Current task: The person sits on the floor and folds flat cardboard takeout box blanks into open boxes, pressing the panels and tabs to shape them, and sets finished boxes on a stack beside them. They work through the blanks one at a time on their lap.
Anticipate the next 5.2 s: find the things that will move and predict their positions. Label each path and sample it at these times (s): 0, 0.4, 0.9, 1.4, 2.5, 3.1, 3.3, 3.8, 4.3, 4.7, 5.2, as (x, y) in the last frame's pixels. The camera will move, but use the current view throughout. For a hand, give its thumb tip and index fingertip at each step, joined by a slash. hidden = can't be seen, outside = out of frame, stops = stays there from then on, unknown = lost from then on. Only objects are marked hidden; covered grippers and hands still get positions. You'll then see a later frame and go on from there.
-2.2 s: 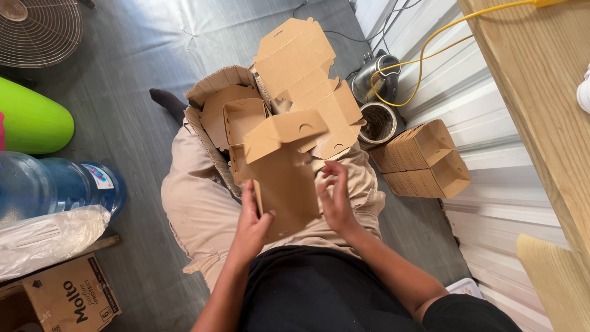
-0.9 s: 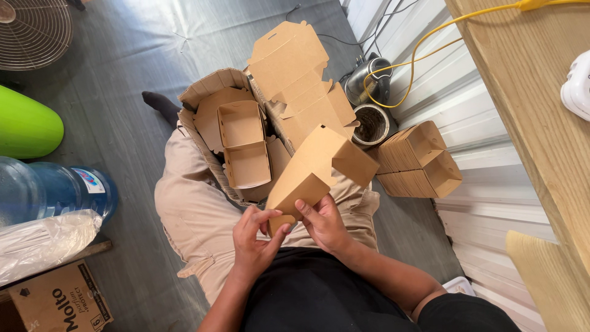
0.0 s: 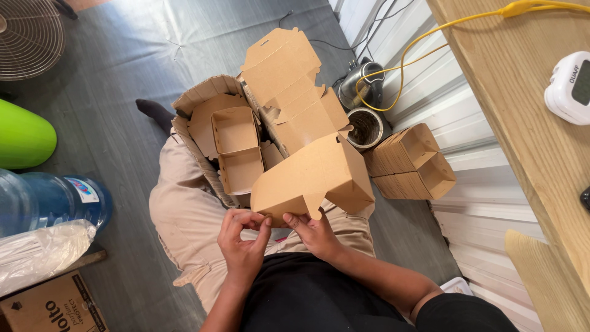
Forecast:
brown cardboard clamshell takeout box: (312, 180) (313, 181) (299, 188) (300, 190) (290, 191) (303, 226) (303, 228) (304, 227) (306, 228) (307, 233) (308, 234)
left hand: (268, 219)/(259, 217) (270, 217)/(262, 218) (267, 233)/(238, 190) (270, 218)/(262, 201) (286, 225)/(268, 200) (289, 256)/(296, 236) (287, 261)/(298, 245) (290, 258)/(293, 248) (295, 257)/(295, 247) (298, 255)/(294, 244) (301, 254)/(295, 241)
right hand: (288, 217)/(283, 205) (287, 218)/(285, 201) (289, 223)/(278, 213) (288, 219)/(277, 207) (298, 229)/(290, 205) (306, 248)/(294, 238) (306, 247)/(294, 239) (307, 243)/(297, 238) (305, 243)/(293, 237) (302, 244)/(291, 242) (302, 243)/(291, 243)

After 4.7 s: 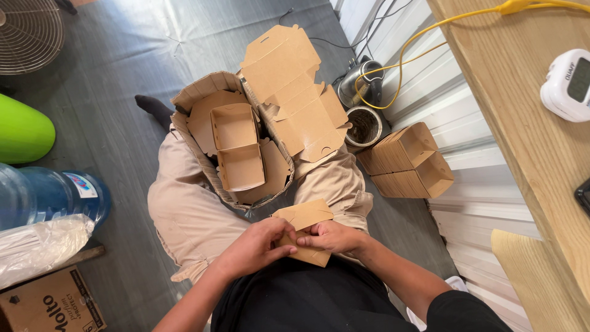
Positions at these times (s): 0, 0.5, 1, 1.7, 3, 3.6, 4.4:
brown cardboard clamshell takeout box: (305, 229) (305, 230) (306, 231) (304, 210) (301, 212) (308, 227) (307, 228)
left hand: (295, 250)/(292, 239) (299, 250)/(292, 237) (298, 249)/(288, 240) (305, 253)/(267, 186) (286, 254)/(268, 193) (274, 246)/(275, 229) (274, 243)/(269, 223)
right hand: (300, 240)/(289, 238) (300, 239)/(288, 239) (301, 241)/(291, 244) (319, 201)/(287, 199) (292, 244)/(290, 238) (288, 249)/(288, 244) (292, 251)/(294, 247)

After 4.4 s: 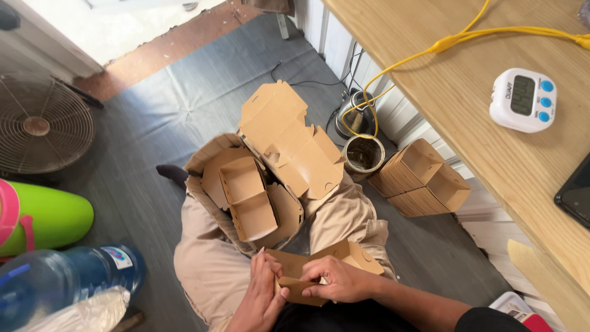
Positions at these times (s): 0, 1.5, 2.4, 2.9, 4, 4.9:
brown cardboard clamshell takeout box: (318, 270) (319, 261) (321, 263) (321, 263) (319, 261) (287, 227)
left hand: (289, 290)/(281, 271) (298, 286)/(282, 267) (299, 293)/(282, 269) (299, 284)/(290, 276) (295, 286)/(293, 267) (280, 258)/(272, 259)
right hand: (306, 296)/(308, 292) (304, 282)/(305, 279) (304, 284)/(303, 281) (303, 273)/(300, 278) (307, 290)/(309, 284) (298, 257)/(291, 244)

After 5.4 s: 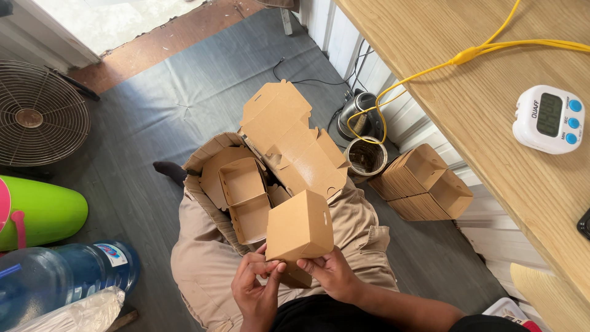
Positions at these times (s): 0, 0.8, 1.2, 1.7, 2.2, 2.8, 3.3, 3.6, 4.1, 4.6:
brown cardboard clamshell takeout box: (298, 236) (293, 259) (293, 258) (301, 265) (276, 221) (242, 197) (243, 194) (237, 195) (236, 195) (244, 199)
left hand: (285, 263)/(277, 266) (278, 296)/(253, 223) (292, 277)/(269, 230) (266, 254)/(278, 227) (262, 247)/(262, 239) (244, 227)/(232, 214) (258, 237)/(260, 229) (249, 239)/(253, 231) (251, 242)/(253, 233) (256, 237)/(256, 233)
right hand: (301, 263)/(294, 251) (299, 274)/(291, 265) (301, 271)/(292, 261) (300, 271)/(290, 258) (274, 227)/(265, 214) (285, 207)/(282, 192) (263, 218)/(267, 196) (265, 210)/(267, 194) stops

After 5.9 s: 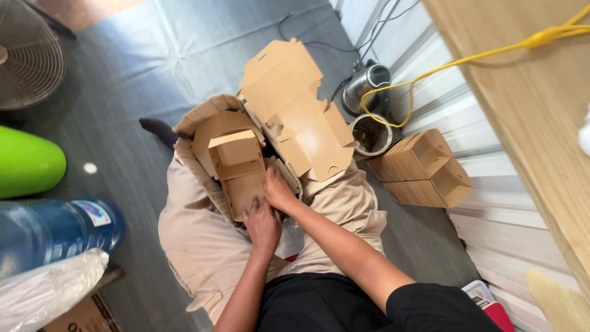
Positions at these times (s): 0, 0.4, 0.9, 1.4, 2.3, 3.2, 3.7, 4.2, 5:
brown cardboard clamshell takeout box: (242, 173) (244, 177) (246, 185) (244, 181) (239, 181) (249, 187) stops
left hand: (275, 203)/(271, 192) (280, 206)/(274, 197) (245, 196)/(234, 186) (222, 164)/(220, 164) (220, 166)/(187, 149) (263, 206)/(240, 186) (264, 210)/(243, 186) (263, 209)/(247, 187) (264, 210)/(251, 190)
right hand: (256, 170)/(262, 157) (257, 174)/(265, 156) (255, 161)/(258, 134) (245, 151)/(252, 140) (235, 149)/(246, 122) (259, 206)/(258, 174) (259, 205)/(256, 176) (259, 205)/(258, 180) (261, 206)/(259, 182)

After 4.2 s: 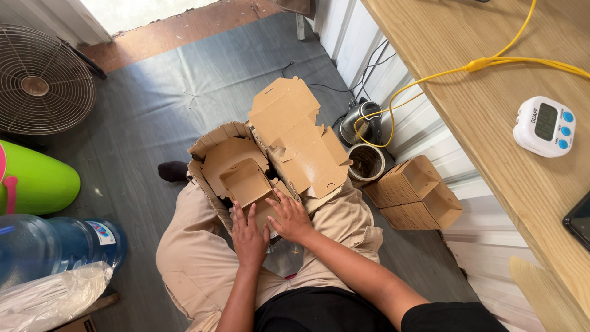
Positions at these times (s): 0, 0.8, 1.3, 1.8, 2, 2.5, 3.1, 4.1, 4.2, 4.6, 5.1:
left hand: (266, 220)/(252, 197) (266, 221)/(255, 202) (266, 222)/(256, 203) (265, 222)/(258, 204) (265, 221)/(258, 204) (266, 222)/(258, 204) (266, 223)/(258, 207) (275, 225)/(274, 212) stops
right hand: (262, 215)/(262, 191) (264, 216)/(263, 195) (265, 218)/(264, 197) (265, 218)/(263, 198) (265, 218)/(263, 199) (266, 217)/(263, 199) (266, 218)/(264, 200) (270, 217)/(265, 199) (271, 217)/(265, 199) (271, 218)/(266, 202) (271, 219)/(266, 205)

